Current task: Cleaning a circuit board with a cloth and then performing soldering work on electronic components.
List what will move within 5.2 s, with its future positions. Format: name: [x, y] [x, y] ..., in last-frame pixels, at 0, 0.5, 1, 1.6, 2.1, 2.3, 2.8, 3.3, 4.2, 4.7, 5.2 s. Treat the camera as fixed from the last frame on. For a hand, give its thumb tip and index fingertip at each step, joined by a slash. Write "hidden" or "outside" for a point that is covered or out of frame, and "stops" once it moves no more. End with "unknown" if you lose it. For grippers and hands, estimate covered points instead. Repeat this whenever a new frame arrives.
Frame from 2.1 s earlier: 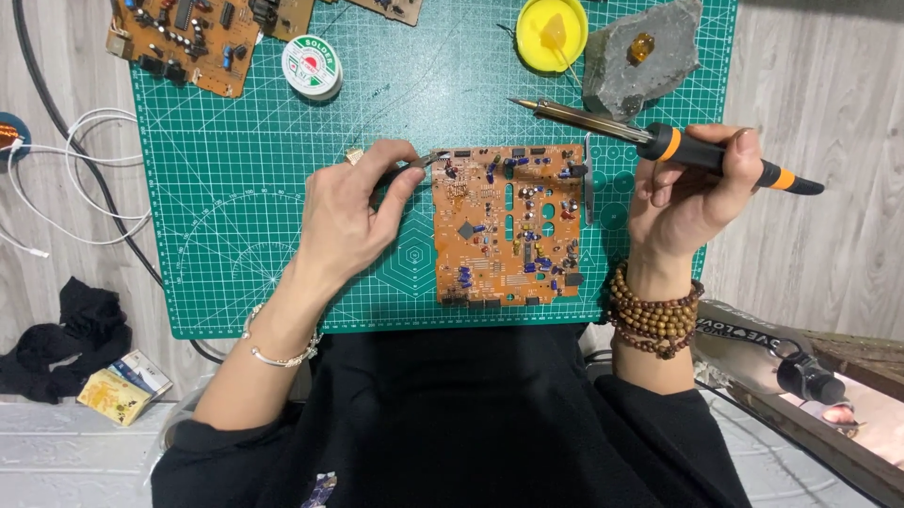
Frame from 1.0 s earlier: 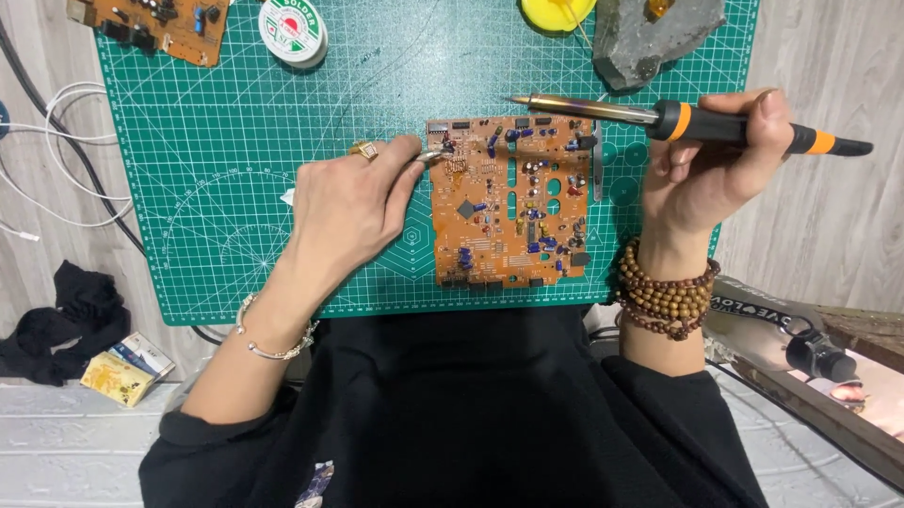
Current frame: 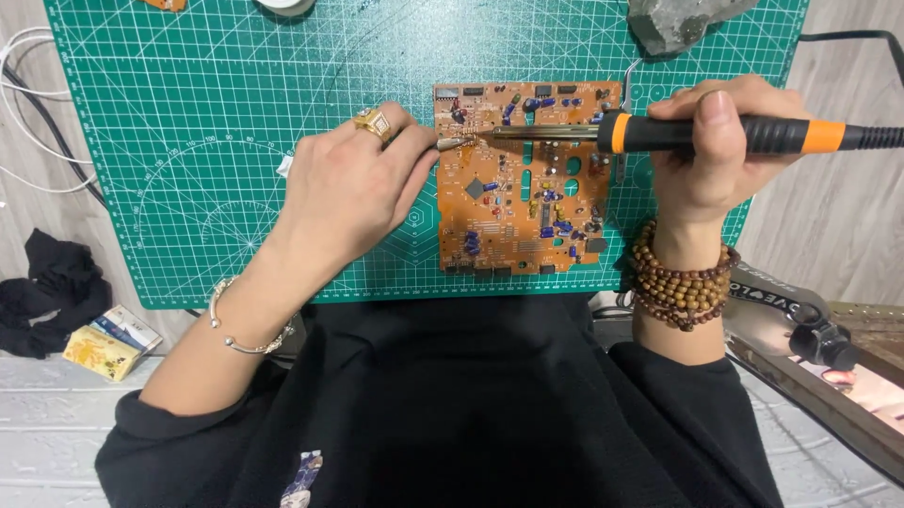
black and orange soldering iron: [671, 134] [662, 140] [658, 144] [665, 141] [668, 143] [665, 144] [666, 152] [661, 157] [661, 160] [671, 153] [666, 150]
right hand: [721, 101]/[712, 100] [702, 107]/[665, 109] [691, 109]/[656, 121] [707, 107]/[669, 109] [714, 113]/[678, 118] [707, 113]/[669, 120] [707, 120]/[673, 124] [703, 127]/[671, 134] [704, 131]/[674, 135] [715, 120]/[699, 127] [710, 119]/[690, 130]

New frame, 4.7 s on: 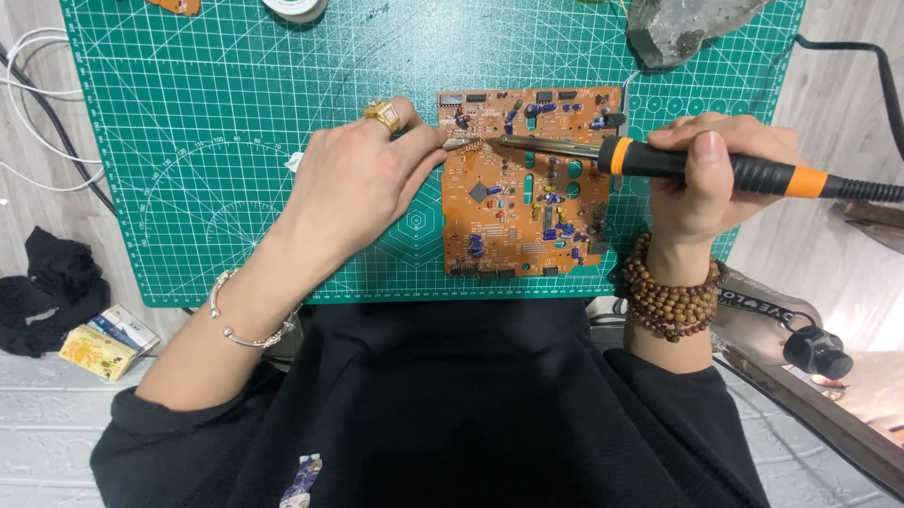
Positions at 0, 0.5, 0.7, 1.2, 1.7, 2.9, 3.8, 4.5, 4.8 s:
black and orange soldering iron: [667, 164] [662, 161] [661, 163] [664, 159] [664, 160] [652, 171] [653, 167] [649, 168] [642, 168]
left hand: [435, 144]/[434, 131] [436, 141]/[432, 130] [437, 142]/[434, 128] [435, 144]/[434, 131] [435, 150]/[436, 132] [436, 149]/[436, 140] [439, 146]/[437, 136] [442, 149]/[434, 154] [439, 154]/[432, 147]
right hand: [709, 133]/[694, 139] [704, 132]/[685, 142] [704, 135]/[673, 141] [711, 129]/[689, 139] [706, 132]/[677, 138] [694, 145]/[663, 151] [695, 140]/[667, 146] [692, 139]/[658, 160] [671, 141]/[643, 158]

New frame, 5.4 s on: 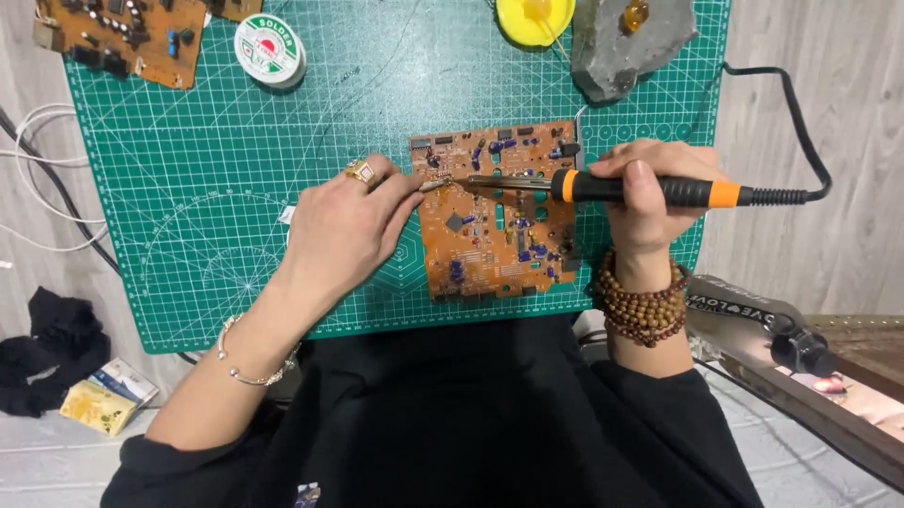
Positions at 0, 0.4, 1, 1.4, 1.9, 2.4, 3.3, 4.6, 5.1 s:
black and orange soldering iron: [607, 188] [610, 188] [612, 185] [610, 185] [608, 188] [609, 193] [619, 191] [609, 176] [627, 176]
thin black tool with metal tip: [425, 186] [420, 185] [417, 185] [416, 185] [419, 186] [418, 186] [415, 183] [395, 191] [381, 201]
left hand: [412, 190]/[415, 187] [411, 189]/[410, 177] [412, 185]/[406, 179] [414, 186]/[395, 188] [413, 184]/[404, 179] [414, 183]/[394, 186] [412, 180]/[405, 177] [398, 199]/[397, 187] [399, 201]/[387, 198]
right hand: [636, 163]/[617, 181] [640, 165]/[619, 169] [645, 162]/[628, 167] [641, 159]/[621, 167] [640, 162]/[619, 169] [640, 168]/[625, 173] [658, 164]/[647, 172] [640, 146]/[621, 170] [665, 148]/[640, 168]

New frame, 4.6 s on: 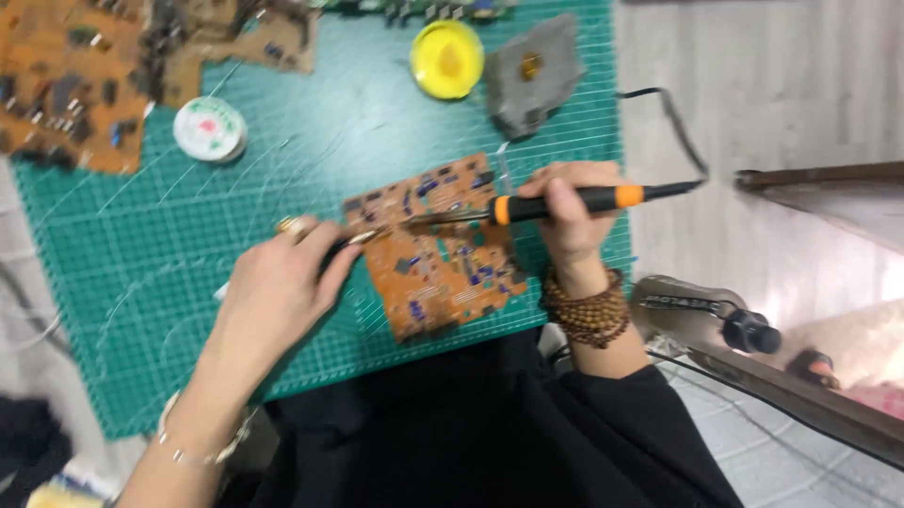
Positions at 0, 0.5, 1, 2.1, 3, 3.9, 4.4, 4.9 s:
black and orange soldering iron: [534, 206] [551, 203] [547, 203] [554, 199] [584, 164] [573, 194] [567, 193] [552, 186]
thin black tool with metal tip: [336, 247] [318, 260] [325, 245] [295, 225] [289, 280] stops
left hand: [349, 253]/[347, 242] [351, 254]/[340, 254] [358, 244]/[338, 240] [317, 216]/[312, 207] [518, 317]/[522, 295] [608, 225]/[606, 216] [595, 222]/[595, 218] [589, 217]/[586, 216]
right hand: [552, 177]/[544, 199] [575, 176]/[560, 195] [568, 178]/[547, 186] [583, 175]/[586, 169] [644, 200]/[612, 169] [628, 215]/[596, 217] [569, 291]/[560, 315] [580, 238]/[592, 216]

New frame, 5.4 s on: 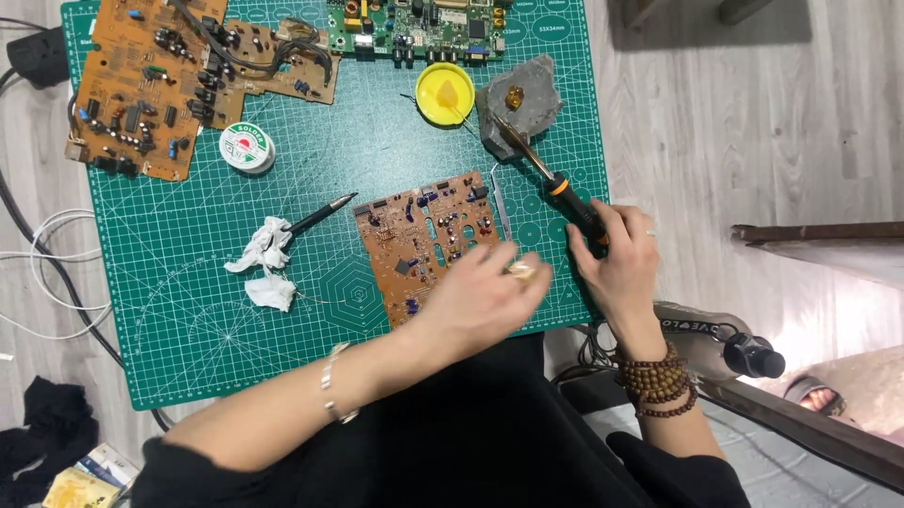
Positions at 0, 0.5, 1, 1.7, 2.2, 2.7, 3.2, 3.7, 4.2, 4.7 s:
black and orange soldering iron: [559, 190] [570, 190] [588, 186] stops
orange circuit board with green underside: [431, 251] [431, 251] [431, 251] [431, 251] [436, 258] [440, 272] [519, 203] [478, 212] [464, 215] [461, 221]
thin black tool with metal tip: [316, 217] [316, 217] [316, 217] [316, 217] [316, 217] [316, 217] [316, 258] [295, 214] [311, 201] [311, 201]
crumpled white tissue: [263, 247] [274, 265] [292, 248] [296, 243] [295, 260] [303, 289] [304, 303] [282, 252] [292, 264] [319, 292]
left hand: [532, 278]/[539, 270] [385, 277]/[386, 256] [325, 263]/[309, 236] [307, 258]/[301, 235] [284, 242]/[292, 237] [344, 290]/[297, 254] [330, 294]/[312, 283] [296, 243]/[278, 243] [292, 244]/[295, 244] [320, 253]/[351, 274]
right hand: [571, 224]/[592, 204] [578, 212]/[591, 189] [590, 207]/[610, 182] [501, 295]/[523, 219] [456, 343]/[446, 298] [485, 343]/[474, 308] [632, 222]/[618, 261] [586, 214]/[565, 253] [567, 225]/[548, 265] [568, 226]/[547, 267]

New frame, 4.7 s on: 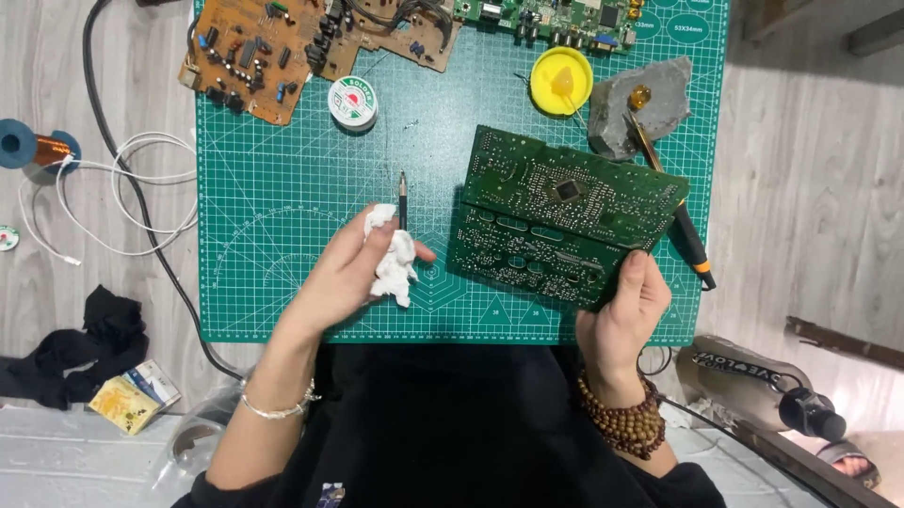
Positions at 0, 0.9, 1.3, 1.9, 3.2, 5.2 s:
orange circuit board with green underside: [562, 219] [561, 225] [554, 234] [558, 245] [561, 227] [568, 224]
crumpled white tissue: [391, 257] [469, 180] [470, 185] [470, 215] [401, 219] hidden
left hand: [388, 217]/[410, 243] [474, 195]/[470, 182] [495, 198]/[484, 174] [483, 186]/[482, 184] [422, 220]/[418, 216] unknown
right hand: [644, 246]/[611, 282] [648, 254]/[615, 286] [629, 285]/[589, 297] [617, 305]/[584, 301] [654, 259]/[615, 286] [660, 245]/[628, 258]

